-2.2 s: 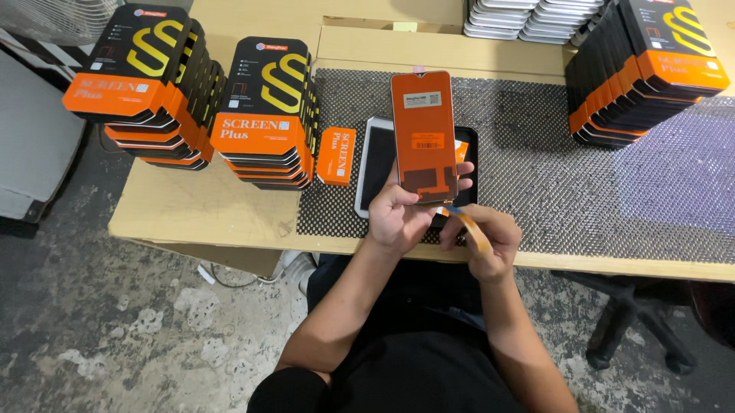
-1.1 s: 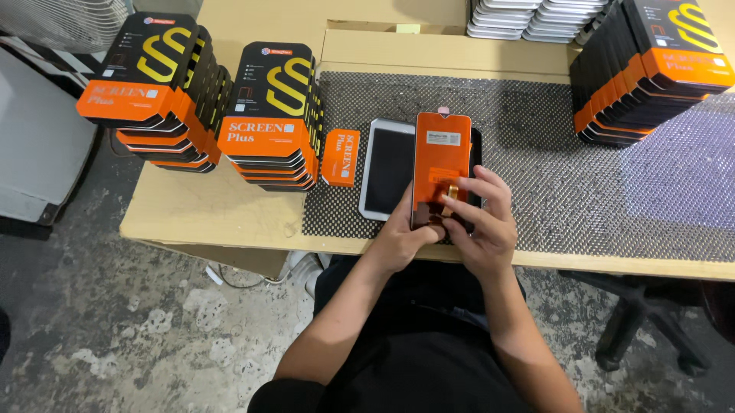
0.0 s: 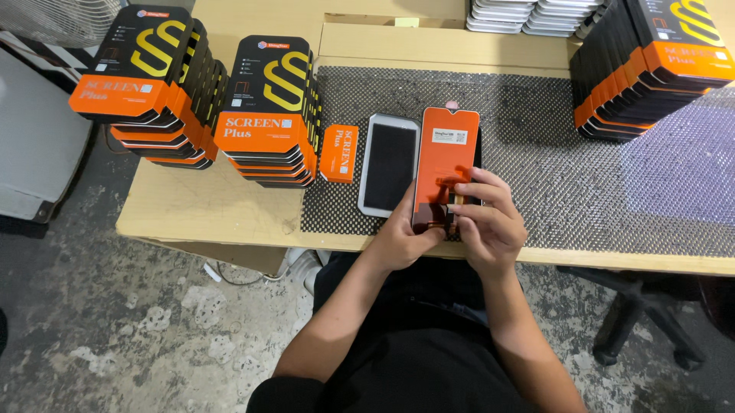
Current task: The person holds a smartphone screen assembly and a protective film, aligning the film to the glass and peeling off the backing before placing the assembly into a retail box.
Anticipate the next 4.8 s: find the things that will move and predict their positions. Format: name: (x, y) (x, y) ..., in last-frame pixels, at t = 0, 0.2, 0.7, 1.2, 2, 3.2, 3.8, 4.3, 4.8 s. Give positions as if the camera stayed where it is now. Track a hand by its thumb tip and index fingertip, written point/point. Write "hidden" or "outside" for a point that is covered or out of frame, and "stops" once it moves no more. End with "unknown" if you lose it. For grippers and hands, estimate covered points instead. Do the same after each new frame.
smartphone screen assembly: (446, 170) (447, 171) (443, 174) (421, 158) (431, 163) (460, 209) (465, 215) (474, 206) (465, 186)
left hand: (446, 232)/(445, 172) (443, 231)/(444, 177) (442, 223)/(435, 167) (438, 208)/(420, 157) (437, 210)/(425, 156) (443, 268)/(456, 192) (447, 276)/(456, 210) (455, 248)/(462, 198) (460, 240)/(454, 177)
right hand: (457, 217)/(454, 208) (469, 218)/(465, 197) (455, 226)/(460, 191) (429, 227)/(464, 163) (441, 221)/(458, 176) (486, 217)/(508, 154) (516, 189)/(511, 169) (523, 162)/(523, 165) (482, 191)/(476, 166)

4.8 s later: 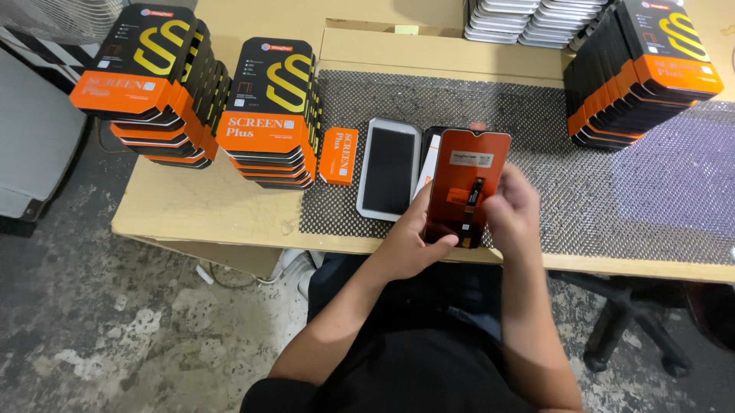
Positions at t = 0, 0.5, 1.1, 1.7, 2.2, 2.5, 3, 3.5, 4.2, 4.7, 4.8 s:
smartphone screen assembly: (466, 187) (492, 182) (492, 181) (492, 184) (475, 208) (464, 219) (464, 233) (470, 246) (458, 256) stops
left hand: (461, 240)/(456, 178) (474, 253)/(461, 178) (469, 245)/(465, 181) (458, 240)/(467, 188) (453, 232)/(464, 234) (437, 216)/(441, 235) (440, 210)/(441, 227) (458, 222)/(444, 255) (437, 229)/(447, 249) (442, 226)/(447, 247) (447, 225)/(453, 244)
right hand: (483, 192)/(477, 168) (485, 190)/(488, 176) (493, 191)/(530, 148) (495, 194)/(530, 144) (482, 220)/(507, 161) (470, 229)/(488, 160) (467, 245)/(477, 176) (474, 263)/(476, 189) (466, 270)/(462, 198) stops

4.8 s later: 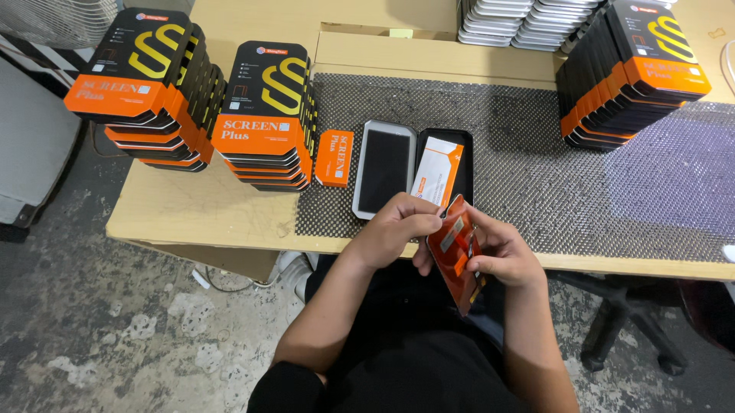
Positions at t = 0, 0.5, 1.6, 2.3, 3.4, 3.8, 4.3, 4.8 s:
smartphone screen assembly: (456, 252) (468, 228) (481, 200) (497, 192) (465, 192) (454, 165) (476, 162) (502, 176)
left hand: (441, 225)/(447, 244) (450, 217)/(455, 213) (446, 223)/(450, 215) (452, 235)/(459, 210) (459, 238)/(455, 194) (453, 206)/(422, 149) (468, 214)/(451, 151) (488, 231)/(485, 191)
right hand: (460, 268)/(456, 196) (475, 241)/(472, 190) (478, 210)/(501, 171) (494, 203)/(516, 171) (481, 206)/(496, 172) (479, 207)/(486, 174) (487, 209)/(484, 176) (499, 204)/(499, 182)

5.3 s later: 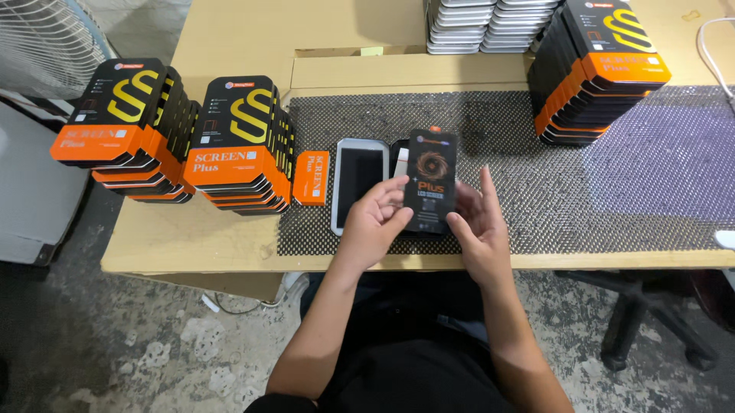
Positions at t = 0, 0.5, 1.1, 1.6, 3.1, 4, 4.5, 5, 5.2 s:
smartphone screen assembly: (430, 181) (415, 186) (417, 191) (416, 192) (409, 191) hidden hidden hidden hidden
black and yellow retail box: (389, 187) (389, 187) (389, 187) (389, 187) (391, 185) (416, 183) (416, 190) stops
white and orange card: (402, 170) (402, 170) (386, 187) (390, 181) hidden hidden hidden hidden hidden
left hand: (408, 213)/(407, 176) (408, 215)/(405, 184) (402, 214)/(397, 191) (396, 214)/(399, 187) (374, 217)/(343, 171) (410, 239)/(403, 191) (412, 244)/(419, 208) stops
right hand: (449, 217)/(482, 169) (425, 227)/(426, 198) (420, 231)/(425, 200) (408, 241)/(423, 197) (390, 252)/(390, 215) (429, 232)/(438, 188) (445, 232)/(433, 201) (439, 226)/(432, 201) (437, 229)/(431, 203)

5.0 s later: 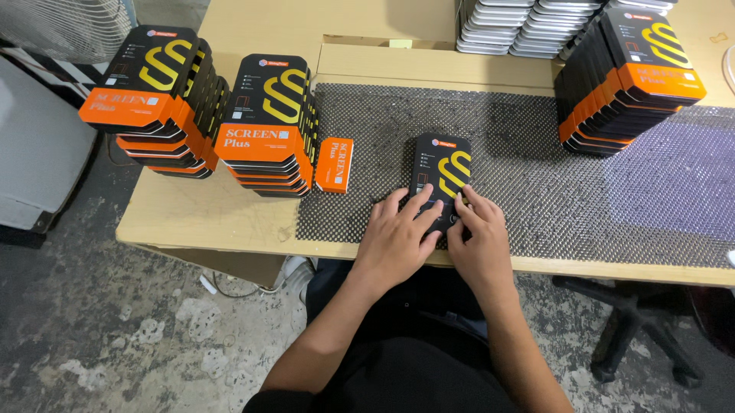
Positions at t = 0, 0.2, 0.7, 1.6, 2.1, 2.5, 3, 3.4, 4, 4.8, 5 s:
black and yellow retail box: (440, 184) (441, 184) (445, 187) (447, 215) (465, 188) (465, 186) (455, 200) (461, 206) (483, 210) (581, 50) (591, 40)
orange box sleeve: (334, 164) (334, 164) (334, 164) (334, 164) (354, 176) (383, 206) (389, 202) (409, 212) (429, 218) (545, 103) (558, 91)
left hand: (437, 234)/(441, 205) (437, 233)/(441, 205) (460, 242)/(447, 210) (424, 262)/(429, 200) (391, 233)/(369, 197) (396, 245)/(385, 179) (404, 245)/(392, 165) (425, 259)/(416, 175) (404, 223)/(412, 176) (501, 123)/(490, 103) (513, 117)/(497, 102)
right hand: (461, 222)/(456, 196) (459, 224)/(455, 198) (475, 181)/(480, 151) (497, 191)/(498, 166) (513, 181)/(514, 166) (512, 181)/(521, 157) (505, 189)/(508, 163) (502, 191)/(503, 162) (526, 187)/(517, 160) (534, 150)/(562, 114) (543, 139)/(560, 111)

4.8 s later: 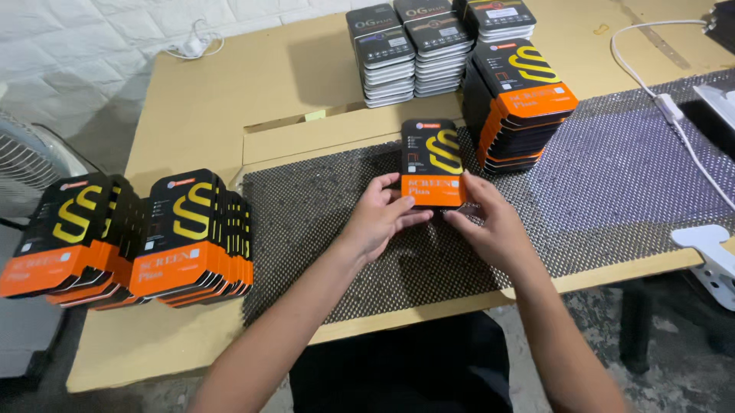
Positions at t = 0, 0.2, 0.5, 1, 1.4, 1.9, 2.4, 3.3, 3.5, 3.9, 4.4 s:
black and yellow retail box: (432, 163) (442, 151) (429, 140) (441, 135) (440, 144) (440, 150) (418, 194) stops
orange box sleeve: (433, 190) (443, 176) (434, 164) (449, 160) (448, 169) (449, 175) (429, 215) stops
black and yellow retail box: (178, 231) (178, 231) (178, 231) (178, 231) (178, 231) (178, 231) (178, 231) (334, 189) (375, 202) (408, 265) (439, 238)
orange box sleeve: (169, 268) (169, 268) (169, 268) (169, 268) (169, 268) (169, 268) (169, 268) (346, 238) (355, 254) (362, 285) (308, 271)
left hand: (412, 198)/(399, 176) (424, 184)/(408, 167) (421, 176)/(403, 163) (434, 179)/(423, 159) (437, 186)/(427, 175) (443, 196)/(438, 183) (419, 298)/(430, 263) (372, 314)/(366, 264) (330, 276)/(320, 232) (368, 332)/(340, 250) (316, 316)/(295, 257)
right hand: (451, 216)/(465, 173) (458, 200)/(464, 168) (450, 202)/(447, 173) (459, 206)/(456, 180) (461, 208)/(459, 184) (463, 210)/(465, 187) (354, 204)/(350, 164) (357, 233)/(349, 212) (371, 270)/(367, 226) (406, 271)/(415, 279) (454, 255)/(447, 245)

